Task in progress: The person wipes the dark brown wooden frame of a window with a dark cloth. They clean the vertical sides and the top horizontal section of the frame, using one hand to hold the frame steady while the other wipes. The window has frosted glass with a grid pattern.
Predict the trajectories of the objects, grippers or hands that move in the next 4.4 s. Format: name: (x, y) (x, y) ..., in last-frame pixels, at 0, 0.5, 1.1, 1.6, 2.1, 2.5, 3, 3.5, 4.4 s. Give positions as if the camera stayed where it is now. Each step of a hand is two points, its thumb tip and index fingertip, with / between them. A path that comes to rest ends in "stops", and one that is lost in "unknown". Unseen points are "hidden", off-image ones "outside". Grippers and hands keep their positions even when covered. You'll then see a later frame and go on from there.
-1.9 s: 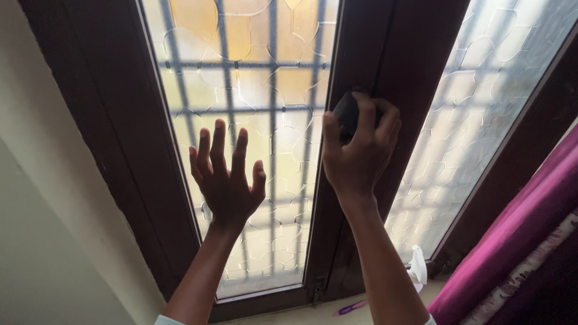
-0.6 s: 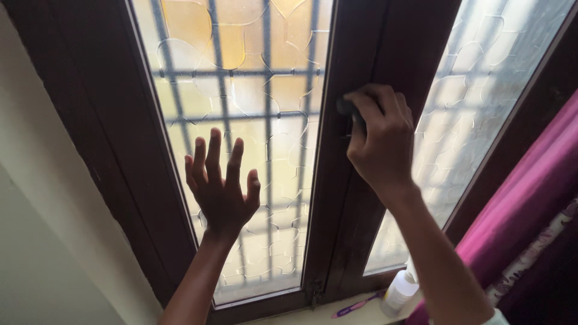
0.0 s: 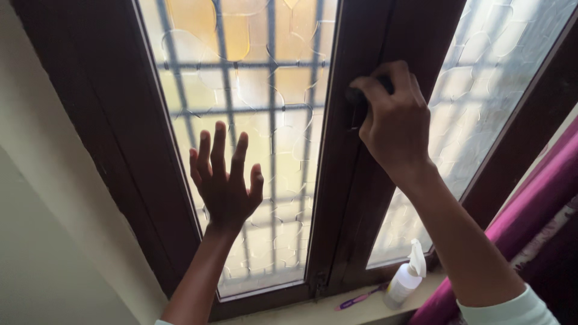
dark cloth: (363, 96) (376, 101) (378, 104) (371, 78) (370, 83) (366, 79) (407, 142) (357, 139) (371, 57)
left hand: (256, 164)/(243, 134) (259, 164)/(245, 133) (260, 164)/(245, 134) (258, 165)/(245, 135) (262, 167)/(249, 136) (259, 166)/(246, 137) (259, 165)/(246, 135) (257, 165)/(246, 134) (238, 103)/(229, 81)
right hand: (378, 99)/(358, 87) (383, 115)/(365, 90) (385, 124)/(364, 90) (380, 84)/(360, 72) (383, 91)/(361, 87) (374, 86)/(351, 82) (345, 141)/(343, 140) (354, 147)/(340, 132) (384, 74)/(374, 39)

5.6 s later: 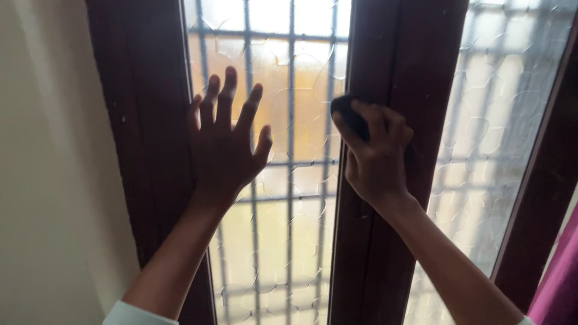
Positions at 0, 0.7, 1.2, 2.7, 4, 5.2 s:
dark cloth: (350, 114) (351, 135) (364, 139) (372, 19) outside outside
left hand: (264, 126)/(255, 84) (265, 115)/(255, 75) (263, 108)/(252, 75) (268, 9)/outside outside outside
right hand: (353, 140)/(332, 120) (371, 145)/(348, 135) (378, 154)/(360, 141) (394, 45)/(373, 19) outside outside

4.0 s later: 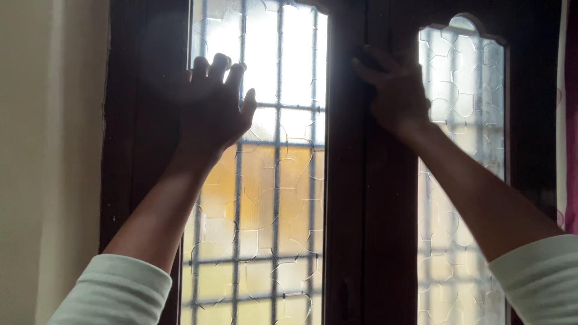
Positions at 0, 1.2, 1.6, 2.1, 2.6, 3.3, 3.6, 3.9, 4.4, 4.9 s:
dark cloth: (370, 63) (334, 13) outside outside outside outside outside outside (365, 17) (373, 8)
left hand: (248, 92)/(238, 71) (237, 65)/(231, 70) (237, 85)/(233, 58) (231, 59)/(225, 71) (201, 35)/(194, 36) (195, 33)/(190, 37) (202, 31)/(194, 31) (196, 26)/(191, 29) (195, 28)/(192, 32) (194, 29)/(189, 37)
right hand: (381, 99)/(355, 67) (334, 27)/(317, 9) (362, 7)/outside (359, 8)/outside outside outside outside outside (360, 37)/(356, 19) (367, 39)/(377, 9)

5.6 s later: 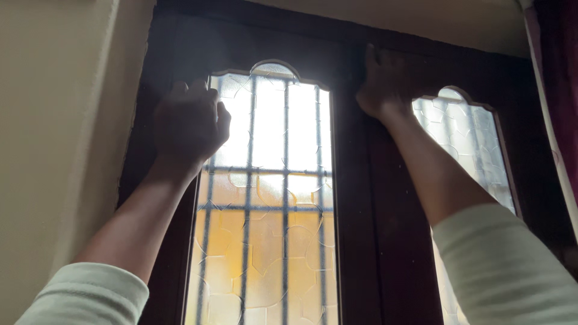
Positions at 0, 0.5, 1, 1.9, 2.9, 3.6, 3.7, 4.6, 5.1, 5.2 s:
dark cloth: (363, 65) (364, 73) (354, 74) (357, 30) (330, 66) (362, 69) (364, 60) (355, 69) (355, 73) (358, 80)
left hand: (215, 104)/(211, 108) (217, 93)/(209, 102) (216, 89)/(211, 97) (215, 85)/(209, 97) (217, 80)/(213, 87) (213, 84)/(209, 93) (215, 85)/(210, 95) (207, 110)/(207, 114) stops
right hand: (369, 85)/(373, 48) (374, 82)/(370, 56) (366, 84)/(361, 65) (364, 47)/(357, 23) (344, 75)/(332, 56) (370, 70)/(370, 62) (368, 69)/(367, 54) (354, 103)/(341, 78) (353, 108)/(348, 69) (362, 108)/(352, 78)

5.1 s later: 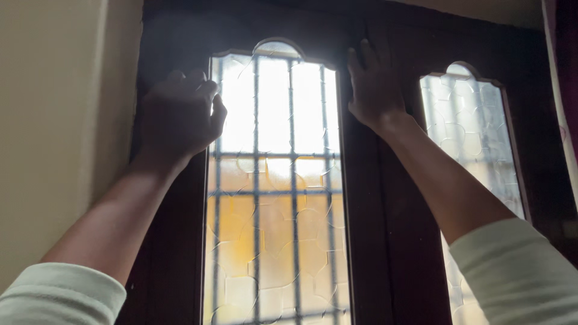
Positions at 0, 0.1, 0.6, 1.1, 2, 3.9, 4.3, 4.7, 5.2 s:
dark cloth: (359, 56) (362, 63) (369, 71) (413, 117) (335, 65) (347, 156) (347, 222) (346, 209) (346, 224)
left hand: (211, 96)/(209, 97) (213, 98)/(211, 98) (219, 108)/(215, 115) (215, 120)/(210, 111) (210, 126)/(211, 112) unknown
right hand: (358, 93)/(353, 52) (366, 92)/(356, 62) (372, 99)/(355, 86) (342, 107)/(346, 110) (344, 91)/(338, 77) (367, 186)/(358, 174) (365, 250)/(352, 222) (367, 237)/(347, 203) (363, 253)/(345, 215)

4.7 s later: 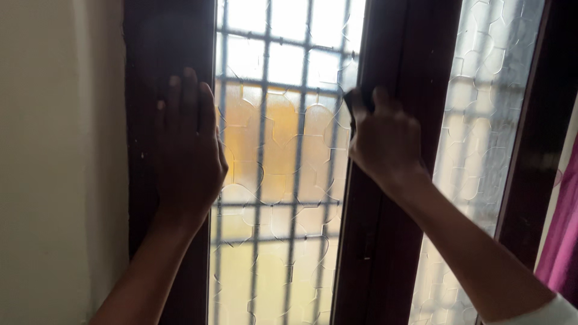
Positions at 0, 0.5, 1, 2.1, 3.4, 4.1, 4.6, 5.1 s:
dark cloth: (356, 101) (353, 116) (347, 169) (346, 210) (331, 291) (337, 305) outside outside
left hand: (206, 128)/(202, 85) (213, 164)/(202, 121) (207, 166)/(203, 124) (205, 192)/(205, 151) (206, 296)/(211, 256) (203, 305)/(205, 263) outside/(203, 299) outside
right hand: (372, 130)/(358, 96) (366, 144)/(355, 108) (360, 192)/(348, 153) (343, 219)/(344, 197) (332, 303)/(332, 281) (338, 318)/(338, 297) outside outside

